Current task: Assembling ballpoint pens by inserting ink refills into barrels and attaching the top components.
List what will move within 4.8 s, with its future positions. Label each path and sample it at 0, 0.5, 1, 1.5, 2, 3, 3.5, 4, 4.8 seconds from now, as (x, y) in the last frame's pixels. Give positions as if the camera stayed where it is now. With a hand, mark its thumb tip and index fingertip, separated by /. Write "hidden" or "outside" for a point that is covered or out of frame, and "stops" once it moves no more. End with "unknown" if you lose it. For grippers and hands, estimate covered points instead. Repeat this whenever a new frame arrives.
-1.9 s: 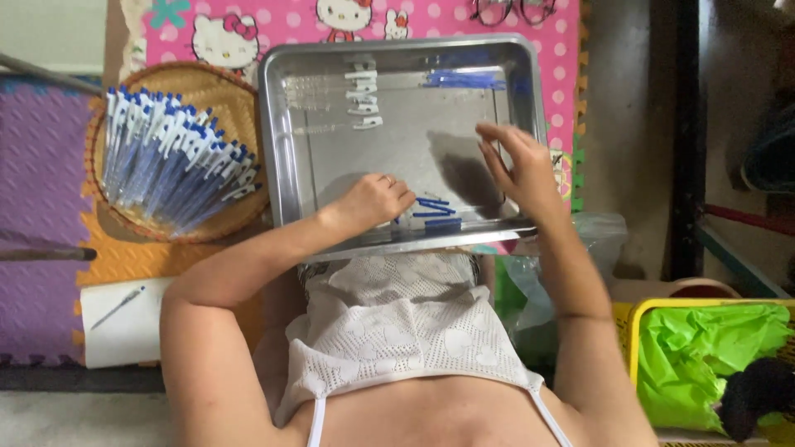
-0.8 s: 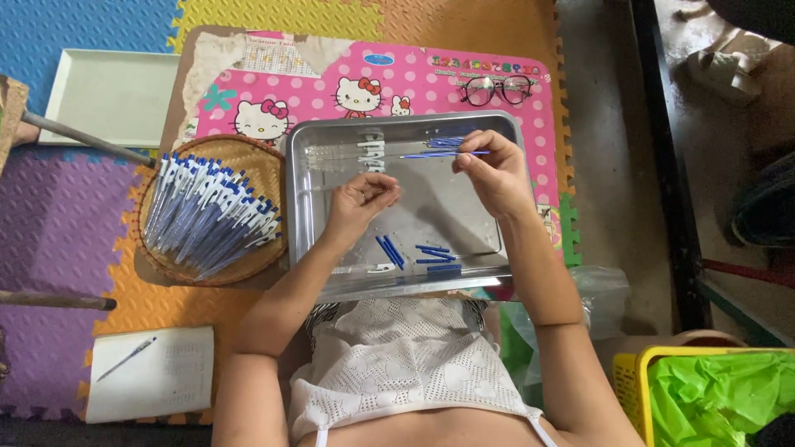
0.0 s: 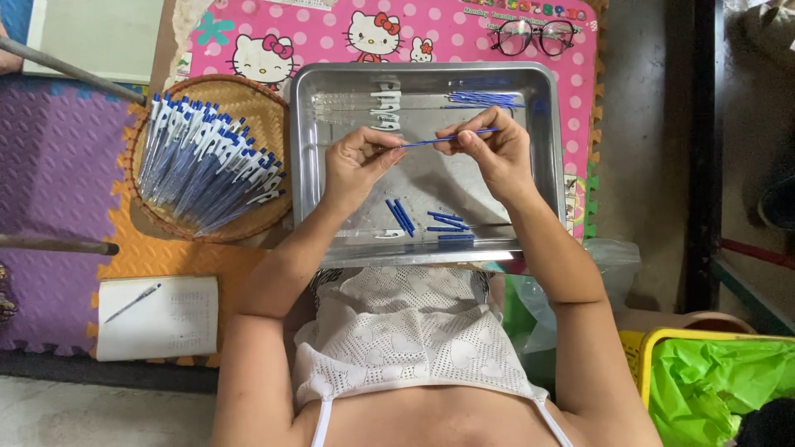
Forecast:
clear pen barrel with white clip: (380, 233) (380, 233) (393, 224) (440, 145) (425, 136) (417, 145) (391, 125) (394, 129) (424, 167)
thin blue ink refill: (445, 139) (439, 136) (462, 118) (491, 105) (490, 105) hidden hidden hidden hidden
blue pen plunger: hidden hidden hidden hidden hidden hidden (402, 198) (426, 180) (478, 153)
left hand: (404, 150)/(398, 142) (414, 163)/(404, 150) (380, 225)/(384, 215) (429, 158)/(441, 134) (422, 148)/(426, 126) (410, 138)/(433, 133) (384, 120)/(409, 112) (387, 128)/(414, 121) (418, 170)/(437, 162)
right hand: (464, 132)/(470, 129) (461, 126)/(460, 131) (486, 115)/(485, 119) (509, 102)/(509, 103) (520, 92)/(507, 94) (455, 137)/(450, 88) (412, 207)/(406, 188) (428, 193)/(426, 184) (501, 146)/(501, 132)

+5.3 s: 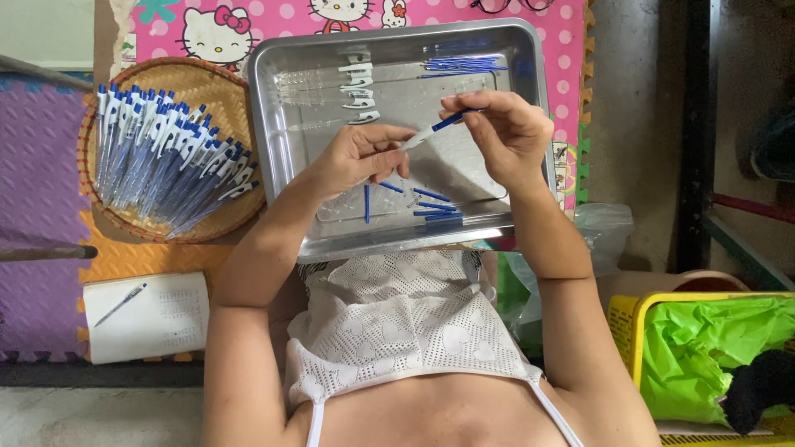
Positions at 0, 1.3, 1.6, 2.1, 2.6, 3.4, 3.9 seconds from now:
clear pen barrel with white clip: (406, 145) (422, 160) (425, 165) (429, 168) (428, 170) (433, 128) (422, 126)
left hand: (399, 154)/(418, 133) (414, 188)/(444, 157) (416, 193)/(447, 163) (423, 194)/(453, 161) (421, 195)/(453, 166) (425, 171)/(441, 134) (419, 156)/(432, 145)
right hand: (465, 112)/(465, 98) (468, 108)/(458, 106) (467, 114)/(456, 113) (468, 122)/(460, 123) (475, 120)/(466, 121) (419, 152)/(437, 75) (438, 128)/(409, 104)

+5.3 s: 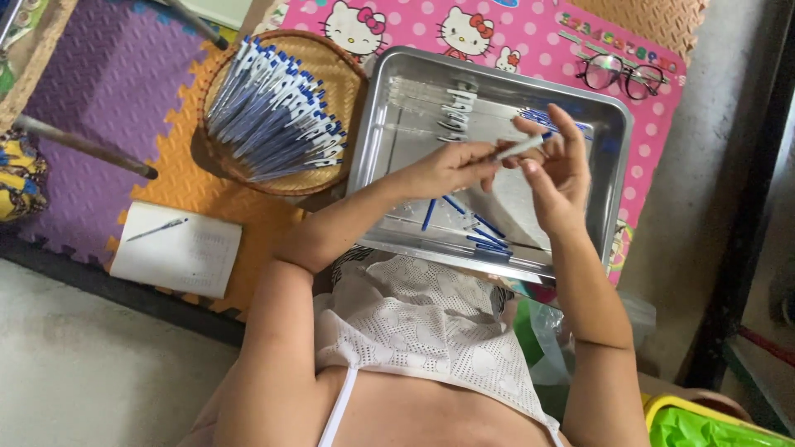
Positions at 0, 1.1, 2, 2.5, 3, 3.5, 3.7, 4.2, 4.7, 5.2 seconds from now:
clear pen barrel with white clip: (436, 137) (436, 137) (436, 137) (436, 137) (436, 137) (436, 137) (436, 137) (447, 139) (457, 141) (468, 144)
thin blue ink refill: hidden hidden hidden hidden hidden (536, 133) (523, 138) (510, 143) (511, 144) (531, 133)
blue pen plunger: (429, 214) (429, 214) (453, 197) (504, 182) stops
left hand: (498, 163)/(498, 182) (378, 105)/(388, 93) (472, 134)/(487, 129) (497, 129)/(506, 116) (493, 129)/(502, 121) (498, 139)/(500, 121) (497, 142)/(497, 123) (495, 146)/(495, 134) (492, 157)/(506, 117) (460, 146)/(461, 137)
right hand: (526, 161)/(559, 105) (600, 134)/(615, 97) (458, 202)/(459, 192) (561, 142)/(563, 128) (562, 141)/(562, 135) (554, 142)/(545, 135) (544, 143)/(535, 140) (538, 149)/(524, 148) (530, 154)/(513, 151) (547, 145)/(535, 133)

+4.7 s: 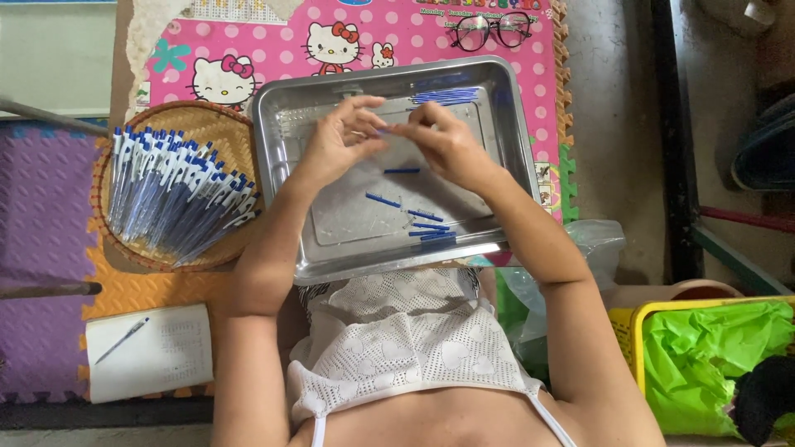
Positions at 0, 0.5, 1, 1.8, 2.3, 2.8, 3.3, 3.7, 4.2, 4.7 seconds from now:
clear pen barrel with white clip: (364, 140) (367, 138) (367, 124) (383, 147) (398, 150) (364, 121) (356, 123) (379, 147) (379, 148) (385, 149)
thin blue ink refill: (390, 129) (407, 110) (407, 113) (413, 139) hidden hidden hidden hidden hidden hidden
blue pen plunger: (401, 170) (401, 170) (401, 170) (401, 170) (401, 170) (401, 170) (391, 142) (425, 117) (424, 115) (417, 124)
left hand: (388, 145)/(382, 101) (359, 143)/(356, 135) (371, 133)/(366, 121) (378, 152)/(382, 144) (391, 158)/(400, 144) (365, 111)/(374, 91) (348, 102)/(371, 95) (378, 127)/(397, 135) (376, 131)/(395, 137) (384, 133)/(401, 138)
right hand: (413, 131)/(394, 135) (427, 115)/(409, 109) (427, 118)/(409, 112) (431, 135)/(425, 141) (410, 137)/(395, 103) (409, 140)/(401, 129) (405, 151)/(408, 144) (433, 119)/(437, 106) (442, 108)/(434, 100) (432, 118)/(421, 109)

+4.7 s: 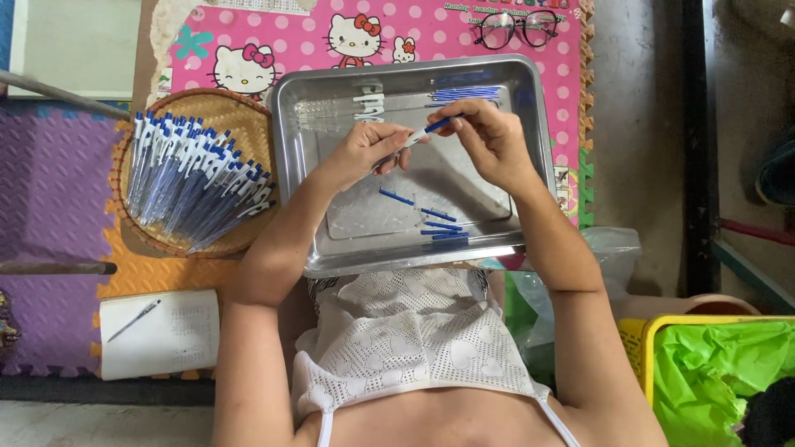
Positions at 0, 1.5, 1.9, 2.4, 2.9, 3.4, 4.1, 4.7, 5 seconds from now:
clear pen barrel with white clip: (401, 147) (431, 140) (431, 143) (435, 146) (435, 147) (439, 146) (432, 122) (432, 135) (434, 121)
blue pen plunger: (441, 123) (458, 106) hidden hidden hidden hidden hidden hidden hidden
left hand: (404, 131)/(419, 136) (425, 162)/(440, 158) (423, 162)/(439, 161) (424, 166)/(442, 164) (424, 168)/(441, 166) (432, 165)/(447, 161) (426, 148)/(436, 136) (436, 147)/(429, 172) (435, 141)/(431, 172)
right hand: (454, 118)/(443, 108) (465, 101)/(462, 99) (455, 111)/(454, 106) (468, 109)/(467, 107) (464, 117)/(461, 111) (466, 108)/(463, 105) (420, 128)/(424, 103) (462, 99)/(429, 126) (425, 128)/(422, 112)

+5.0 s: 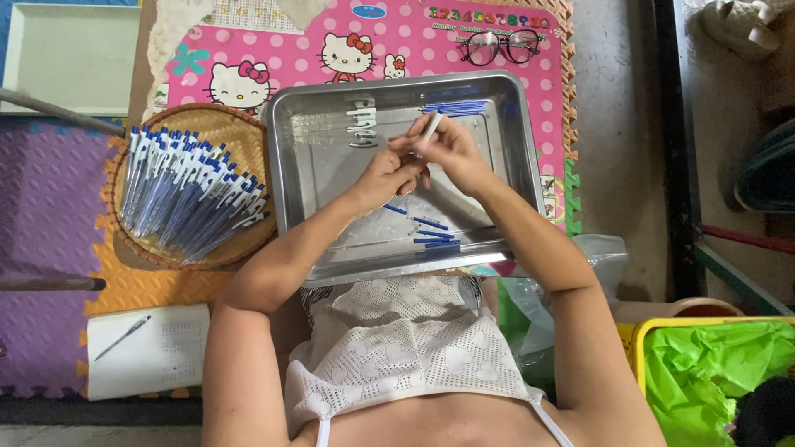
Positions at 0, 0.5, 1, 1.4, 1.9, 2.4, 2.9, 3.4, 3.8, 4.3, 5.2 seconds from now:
clear pen barrel with white clip: (424, 137) (428, 145) (425, 137) (422, 135) (246, 158) (239, 226) hidden hidden hidden hidden hidden
blue pen plunger: (431, 223) (431, 223) (431, 223) (431, 223) (431, 223) (431, 223) (428, 229) hidden hidden hidden (445, 182)
left hand: (425, 155)/(422, 184) (425, 166)/(431, 162) (424, 161)/(422, 163) (417, 162)/(412, 154) (236, 165)/(242, 147) (234, 244)/(239, 226) (382, 227)/(387, 212) (386, 171)/(385, 162) (379, 141)/(384, 134) (383, 197)/(383, 192) (380, 212)/(383, 209)
right hand: (415, 143)/(412, 129) (462, 105)/(416, 146) (429, 126)/(410, 137) (404, 141)/(399, 127) (431, 109)/(424, 80) (413, 138)/(406, 109) (426, 245)/(431, 220) (415, 238)/(418, 229) (438, 189)/(440, 182) (443, 161)/(444, 153) (461, 120)/(461, 115)

